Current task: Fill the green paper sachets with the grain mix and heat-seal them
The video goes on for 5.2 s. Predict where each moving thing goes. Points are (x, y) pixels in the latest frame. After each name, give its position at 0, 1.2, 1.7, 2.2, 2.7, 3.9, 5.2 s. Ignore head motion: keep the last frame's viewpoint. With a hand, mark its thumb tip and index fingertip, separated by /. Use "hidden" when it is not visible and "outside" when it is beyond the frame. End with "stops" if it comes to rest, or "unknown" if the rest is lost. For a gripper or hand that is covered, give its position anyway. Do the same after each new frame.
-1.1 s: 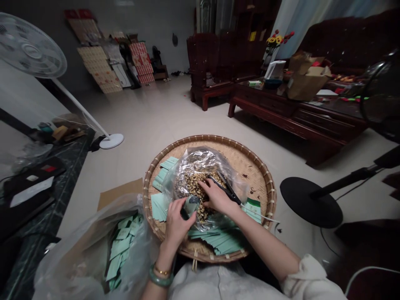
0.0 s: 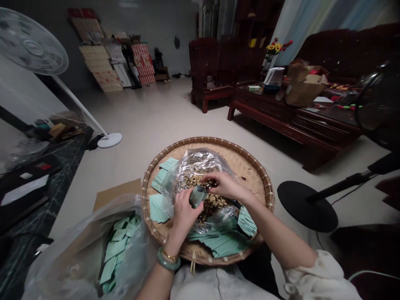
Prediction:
green paper sachet: (198, 197) (195, 196) (191, 198) (191, 197) (194, 196) (195, 201) (205, 206)
left hand: (199, 201)/(196, 188) (198, 200)/(193, 188) (195, 200)/(190, 189) (195, 200)/(189, 188) (197, 200)/(192, 186) (199, 203)/(194, 189) (205, 215)/(204, 208)
right hand: (210, 190)/(201, 183) (211, 187)/(204, 189) (199, 181)/(191, 175) (201, 182)/(198, 180) (204, 188)/(192, 186) (204, 184)/(200, 183) (206, 188)/(210, 194)

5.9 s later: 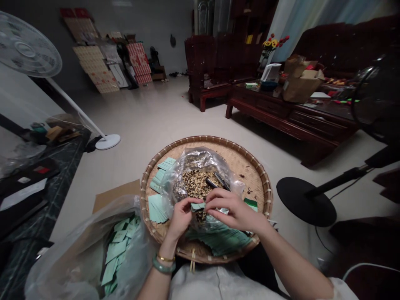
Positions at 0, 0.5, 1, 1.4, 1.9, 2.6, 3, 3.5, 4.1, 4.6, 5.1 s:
black handheld heat sealer: (219, 184) (219, 184) (219, 184) (219, 184) (219, 184) (219, 184) (220, 187) (216, 195) (214, 199) (216, 197) (215, 200)
left hand: (200, 209)/(200, 203) (195, 213)/(200, 206) (199, 216)/(200, 201) (199, 212)/(196, 199) (198, 211)/(193, 198) (207, 212)/(205, 208) (204, 208)/(202, 203) (210, 216)/(205, 206) (210, 224)/(207, 217) (207, 224)/(206, 217) (200, 203)/(200, 197)

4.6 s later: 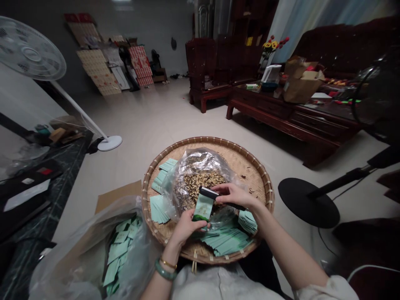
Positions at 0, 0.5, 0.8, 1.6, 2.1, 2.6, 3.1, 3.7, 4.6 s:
green paper sachet: (203, 208) (202, 214) (202, 218) (200, 214) (201, 216) (205, 215) (93, 241) (116, 274) (116, 274)
black handheld heat sealer: (218, 197) (216, 200) (216, 203) (221, 188) stops
left hand: (209, 224)/(207, 217) (201, 203)/(201, 197) (201, 197)/(202, 195) (203, 204)/(198, 194) (202, 200)/(203, 203) (200, 201)/(204, 200) (123, 220)/(133, 208) (173, 201)/(177, 198) (206, 214)/(205, 206)
right hand: (215, 201)/(208, 192) (210, 204)/(205, 197) (209, 207)/(204, 200) (215, 193)/(212, 183) (205, 199)/(206, 199) (206, 200)/(209, 206) (211, 197)/(209, 203) (197, 232)/(198, 231) (212, 207)/(205, 195)

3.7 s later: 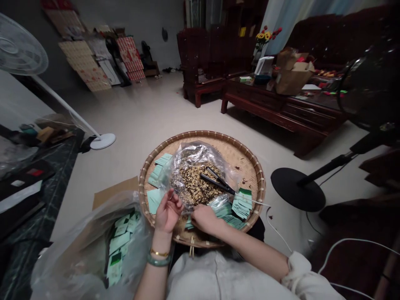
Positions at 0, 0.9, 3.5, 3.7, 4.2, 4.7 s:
green paper sachet: hidden (201, 203) (202, 200) (206, 195) (198, 200) (185, 199)
left hand: (169, 192)/(172, 189) (201, 202)/(200, 195) (190, 191)/(190, 188) (202, 201)/(197, 186) (197, 204)/(196, 192) (187, 204)/(182, 194)
right hand: (193, 220)/(194, 220) (206, 196)/(200, 184) (207, 194)/(205, 203) (208, 190)/(203, 198) (209, 184)/(206, 191) (199, 192)/(192, 177)

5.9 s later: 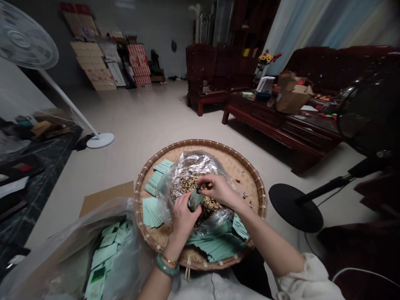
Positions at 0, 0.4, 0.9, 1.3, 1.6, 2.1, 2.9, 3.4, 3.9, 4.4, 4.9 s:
green paper sachet: (195, 199) (195, 200) (195, 201) (194, 208) (195, 207) (188, 208) (190, 207) (196, 205) (194, 209) (200, 204) (206, 211)
left hand: (196, 204)/(194, 192) (196, 204)/(194, 192) (197, 205)/(193, 192) (201, 209)/(191, 194) (199, 206)/(193, 191) (194, 206)/(186, 192) (193, 209)/(187, 192) (197, 208)/(192, 189) (197, 210)/(190, 192) (203, 214)/(200, 208) (205, 216)/(201, 228)
right hand: (201, 191)/(196, 186) (202, 193)/(195, 190) (207, 189)/(198, 184) (202, 216)/(201, 204) (205, 204)/(203, 204) (205, 199)/(200, 194) (205, 191)/(202, 188) (204, 197)/(199, 192) (205, 195)/(200, 192) (207, 198)/(204, 198) (207, 193)/(212, 202)

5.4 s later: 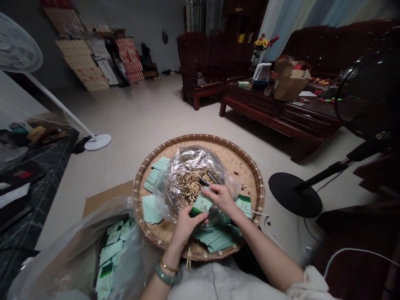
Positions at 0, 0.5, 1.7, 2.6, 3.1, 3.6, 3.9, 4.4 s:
green paper sachet: (201, 208) (202, 215) (197, 215) (186, 216) (188, 211) (193, 210) stops
left hand: (209, 213)/(204, 212) (208, 212)/(206, 218) (201, 218)/(203, 216) (194, 220)/(192, 218) (196, 217)/(193, 215) (198, 217)/(197, 212) (198, 217)/(197, 216) (202, 220)/(198, 217)
right hand: (202, 191)/(207, 198) (198, 200)/(207, 208) (204, 220)/(203, 218) (209, 209)/(206, 200) (209, 194)/(209, 193) (203, 202)/(200, 203) stops

